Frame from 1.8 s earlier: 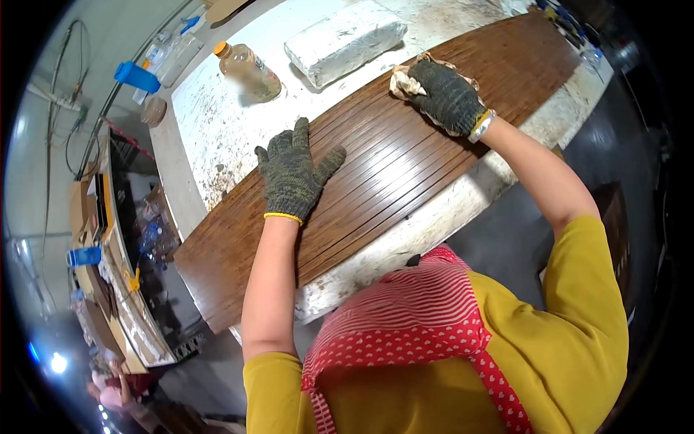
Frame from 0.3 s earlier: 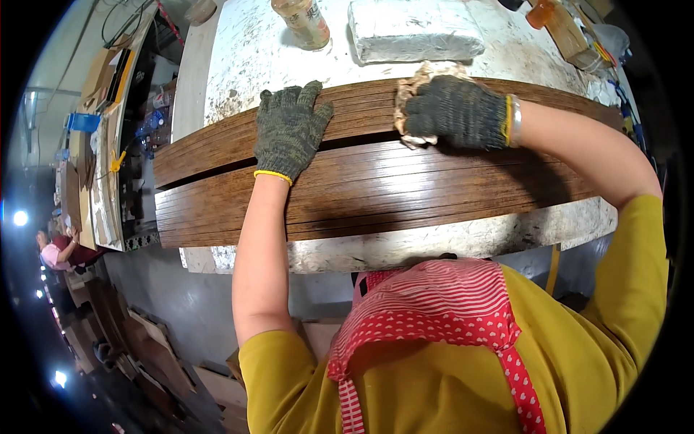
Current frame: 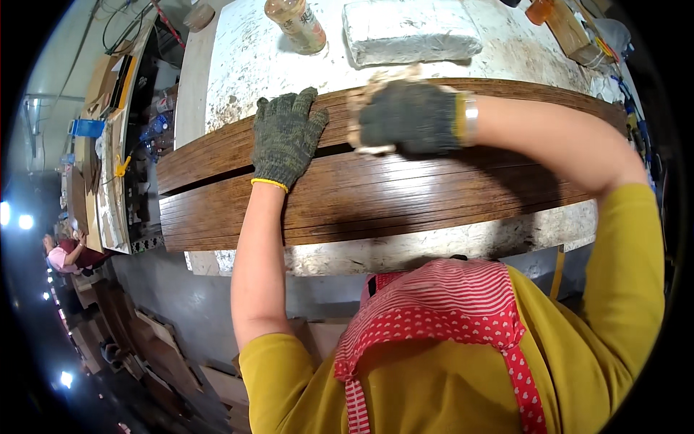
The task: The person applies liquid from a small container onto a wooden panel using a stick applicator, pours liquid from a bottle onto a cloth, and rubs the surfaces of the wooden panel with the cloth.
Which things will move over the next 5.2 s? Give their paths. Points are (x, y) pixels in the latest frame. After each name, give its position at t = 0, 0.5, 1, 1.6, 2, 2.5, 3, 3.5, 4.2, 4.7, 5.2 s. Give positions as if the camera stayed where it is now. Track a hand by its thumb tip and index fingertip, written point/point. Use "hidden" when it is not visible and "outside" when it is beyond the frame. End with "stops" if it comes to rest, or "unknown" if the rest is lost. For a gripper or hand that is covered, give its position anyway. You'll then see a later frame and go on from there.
stained cream cloth: (374, 106) (418, 98) (409, 102) (371, 102) (393, 99) (437, 99) (377, 111) (479, 94) (366, 97) (459, 109) (558, 131)
brown slatted wooden panel: (374, 163) (373, 164) (373, 165) (390, 161) (388, 160) (387, 161) (394, 156) (390, 159) (409, 158) (422, 166) (445, 160)
left hand: (322, 113)/(309, 92) (321, 109)/(308, 89) (322, 113)/(309, 93) (320, 113)/(307, 92) (318, 109)/(307, 90) (319, 108)/(307, 89) (319, 117)/(307, 94) (319, 112)/(308, 93) (305, 115)/(309, 94) (308, 112)/(305, 97) (456, 107)/(430, 81)
right hand: (381, 135)/(381, 131) (403, 125)/(390, 122) (412, 132)/(391, 129) (371, 135)/(366, 135) (392, 131)/(388, 131) (428, 123)/(427, 126) (349, 146)/(342, 140) (485, 110)/(467, 111) (353, 118)/(340, 116) (455, 126)/(444, 122) (551, 133)/(551, 101)

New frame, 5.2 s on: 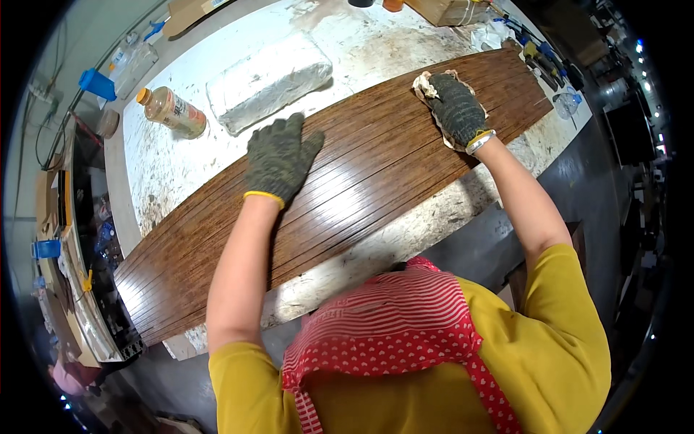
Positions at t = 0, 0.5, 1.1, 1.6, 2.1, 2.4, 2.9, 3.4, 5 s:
stained cream cloth: (439, 103) (443, 113) (365, 156) (421, 139) (379, 144) (370, 146) (396, 143) (399, 145) (403, 99)
left hand: (318, 136)/(293, 122) (322, 121)/(293, 106) (317, 125)/(303, 123) (316, 125)/(304, 120) (319, 124)/(305, 123) (318, 121)/(305, 122) (318, 121)/(305, 122) (315, 124)/(305, 122) (197, 141)/(199, 140)
right hand: (434, 108)/(420, 79) (416, 111)/(407, 89) (350, 154)/(346, 146) (376, 127)/(385, 118) (376, 126)/(376, 117) (362, 131)/(365, 128) (373, 122)/(377, 120) (365, 128)/(373, 122) (414, 70)/(399, 68)

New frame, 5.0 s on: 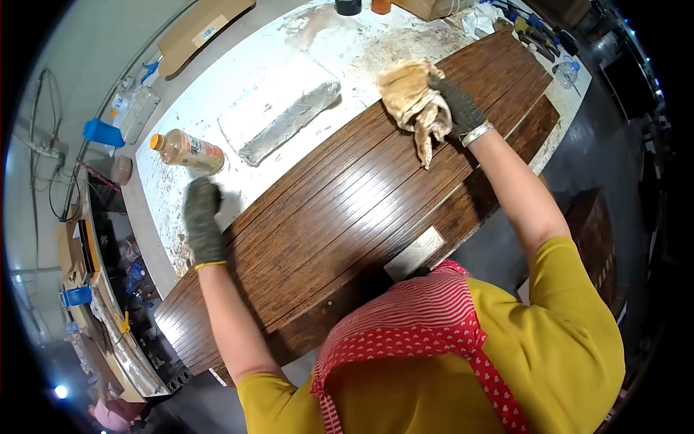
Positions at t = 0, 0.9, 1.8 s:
stained cream cloth: (414, 103) (383, 125) (379, 130)
plastic bottle with orange cap and label: (190, 152) (188, 134) (286, 124)
left hand: (221, 178)/(221, 176) (200, 123)/(173, 118) (301, 137)/(314, 97)
right hand: (420, 73)/(404, 73) (395, 103)/(372, 97) (404, 94)/(370, 92)

